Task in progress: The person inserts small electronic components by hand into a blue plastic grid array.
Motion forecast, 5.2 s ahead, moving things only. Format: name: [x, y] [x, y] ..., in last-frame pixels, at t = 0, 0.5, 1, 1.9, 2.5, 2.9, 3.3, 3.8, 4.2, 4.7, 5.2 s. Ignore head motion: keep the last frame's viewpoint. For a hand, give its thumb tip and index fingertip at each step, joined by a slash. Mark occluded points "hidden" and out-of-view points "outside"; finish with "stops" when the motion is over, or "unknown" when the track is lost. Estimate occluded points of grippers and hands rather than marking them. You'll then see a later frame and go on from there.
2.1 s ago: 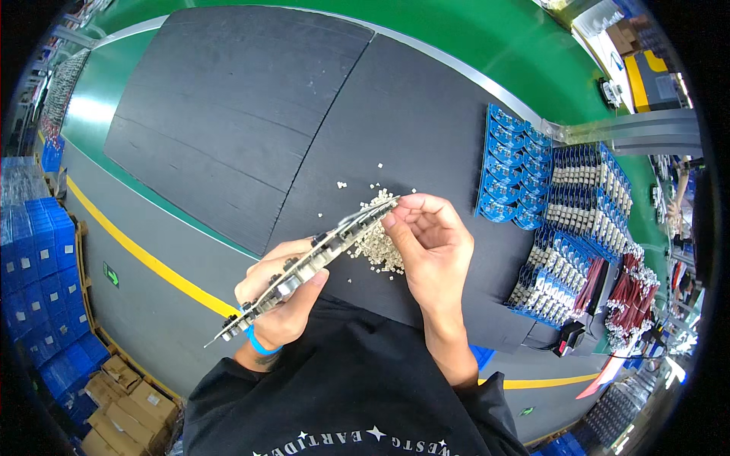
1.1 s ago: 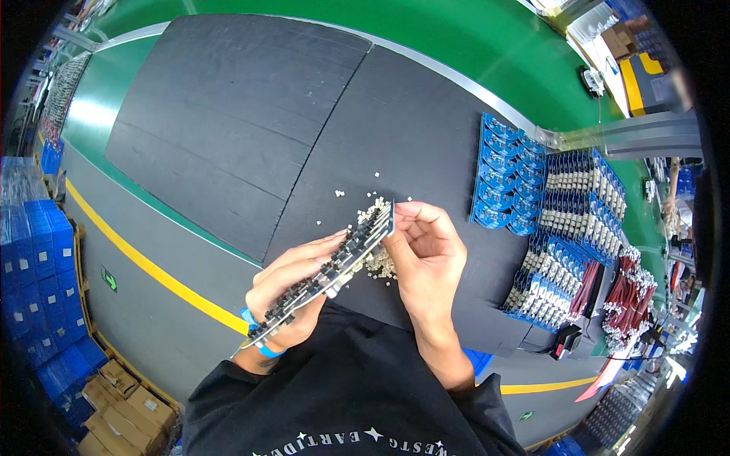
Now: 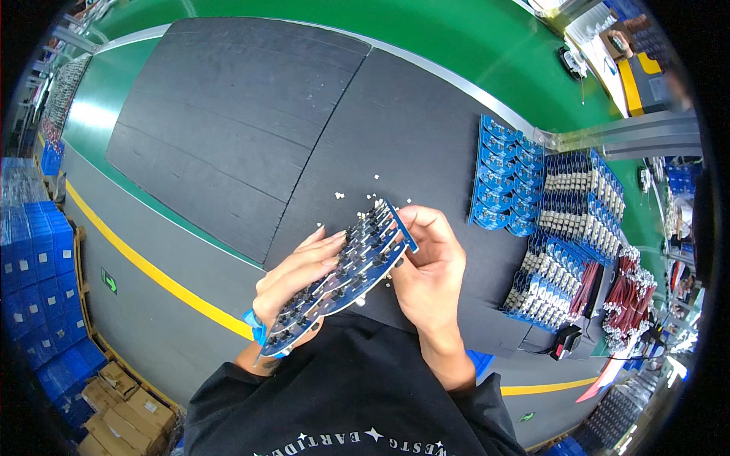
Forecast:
blue circuit board panel: [342, 274] [336, 270] [338, 269] [337, 262] [339, 260] [343, 262] [346, 263] [350, 259] [352, 258] [359, 261] [262, 223]
left hand: [338, 274]/[330, 264] [336, 270]/[329, 259] [336, 267]/[329, 257] [333, 264]/[329, 255] [331, 259]/[328, 248] [338, 276]/[333, 247] [339, 279]/[336, 247] [346, 277]/[338, 242] [347, 279]/[337, 240] [348, 280]/[335, 241] [277, 253]/[254, 232]
right hand: [378, 236]/[397, 211] [383, 230]/[398, 208] [385, 228]/[398, 213] [385, 230]/[401, 203] [385, 240]/[401, 214] [386, 244]/[403, 214] [391, 243]/[410, 215] [401, 250]/[420, 217] [410, 240]/[427, 213] [421, 243]/[429, 220] [384, 231]/[386, 221]

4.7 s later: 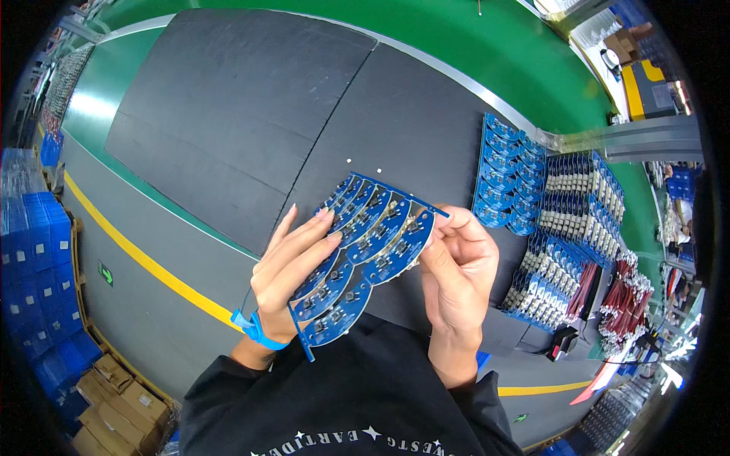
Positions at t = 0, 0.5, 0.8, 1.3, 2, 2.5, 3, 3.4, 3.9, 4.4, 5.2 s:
blue circuit board panel: [359, 255] [261, 215] [243, 201] [218, 193] [415, 254] [401, 287] [542, 312] [533, 295] [550, 286] stops
left hand: [348, 274]/[336, 233] [277, 245]/[254, 224] [258, 252]/[236, 213] [229, 241]/[214, 199] [385, 274]/[412, 254] [376, 314]/[386, 281] [424, 308]/[446, 283] [411, 287]/[431, 264] [476, 336]/[499, 303] outside/[553, 452] [411, 350]/[434, 332]
right hand: [424, 237]/[431, 214] [385, 226]/[388, 215] [367, 207]/[364, 165] [339, 271]/[342, 221] [472, 255]/[420, 214] [470, 307]/[477, 294] [542, 353]/[543, 347] [538, 337]/[536, 332] [516, 291]/[511, 266] [513, 241]/[502, 226] [517, 201]/[506, 200]

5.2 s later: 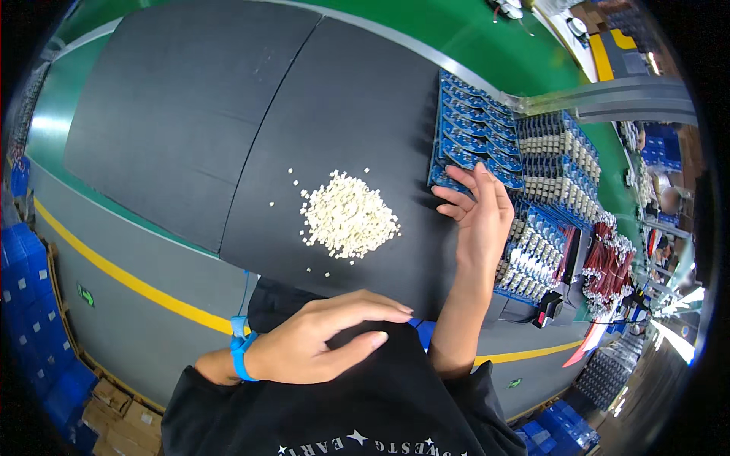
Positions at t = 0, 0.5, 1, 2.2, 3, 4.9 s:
blue circuit board panel: [477, 137] [499, 147] [298, 184] [278, 210] [195, 214] [276, 212]
left hand: [383, 337]/[405, 316] [302, 244]/[353, 177] [189, 199]/[285, 148] [332, 289]/[334, 243] [272, 247]/[243, 202] [309, 251]/[302, 219]
right hand: [483, 166]/[471, 167] [447, 218]/[456, 199] [422, 220]/[421, 191] [399, 277]/[409, 264] [354, 229]/[362, 219] [336, 237]/[339, 223]

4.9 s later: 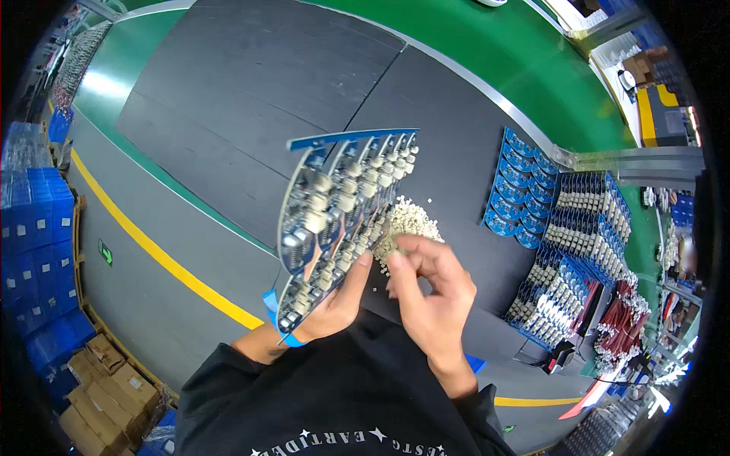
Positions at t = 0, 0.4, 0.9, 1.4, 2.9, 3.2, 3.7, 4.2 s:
blue circuit board panel: [340, 222] [365, 242] [298, 201] [355, 220] [309, 185] [304, 192] [337, 246] [340, 257]
left hand: [367, 264]/[365, 233] [373, 275]/[366, 225] [345, 242]/[346, 198] [366, 283]/[363, 261] [310, 234]/[293, 200] [287, 243]/[258, 202] [345, 266]/[341, 232] [341, 255]/[336, 231]
right hand: [397, 256]/[402, 244] [362, 279]/[367, 268] [400, 271]/[402, 268] [342, 289]/[350, 278] [364, 299]/[361, 288] [403, 240]/[400, 227] [415, 230]/[406, 237] [403, 241]/[408, 246]

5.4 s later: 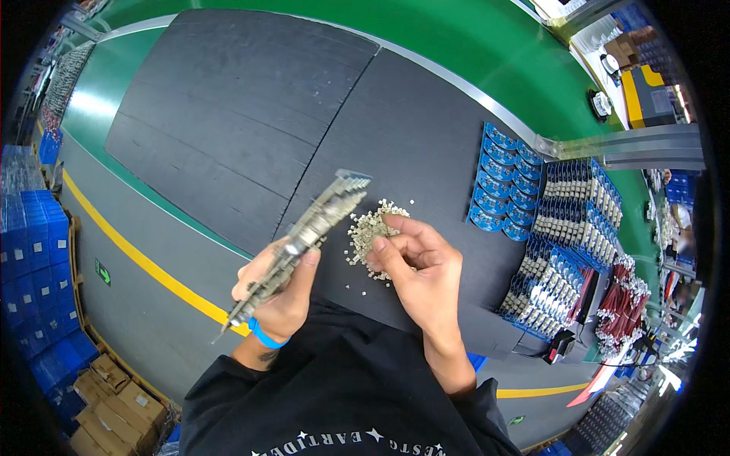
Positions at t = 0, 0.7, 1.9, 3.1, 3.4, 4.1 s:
blue circuit board panel: [299, 249] [302, 241] [354, 258] [364, 255] stops
left hand: [306, 255]/[292, 238] [313, 252]/[299, 236] [349, 276]/[345, 246] [350, 268]/[341, 241] [351, 270]/[342, 239] [352, 270]/[346, 245]
right hand: [382, 238]/[382, 232] [380, 241]/[378, 230] [395, 239]/[385, 237] [412, 249]/[397, 241] [420, 252]/[402, 244] [418, 256]/[403, 248]

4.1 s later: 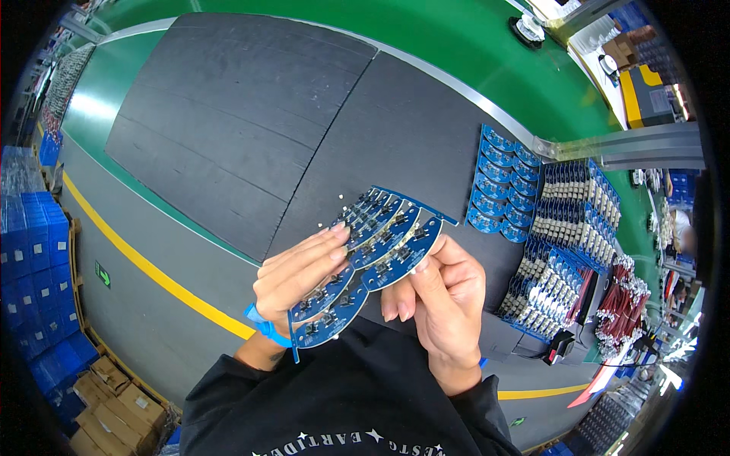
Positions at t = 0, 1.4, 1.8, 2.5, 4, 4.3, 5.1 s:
blue circuit board panel: [365, 260] [312, 199] [350, 254] [347, 271] [363, 253] [362, 253] [363, 245]
left hand: [351, 272]/[345, 247] [322, 277]/[292, 204] [347, 295]/[341, 265] [344, 288]/[342, 268] [344, 272]/[353, 245] [338, 274]/[350, 245] [343, 268]/[351, 234]
right hand: [415, 258]/[401, 250] [390, 268]/[411, 247] [385, 260]/[410, 235] [377, 250]/[395, 224] [357, 259]/[379, 226] [361, 254]/[381, 224] [356, 266]/[374, 232]

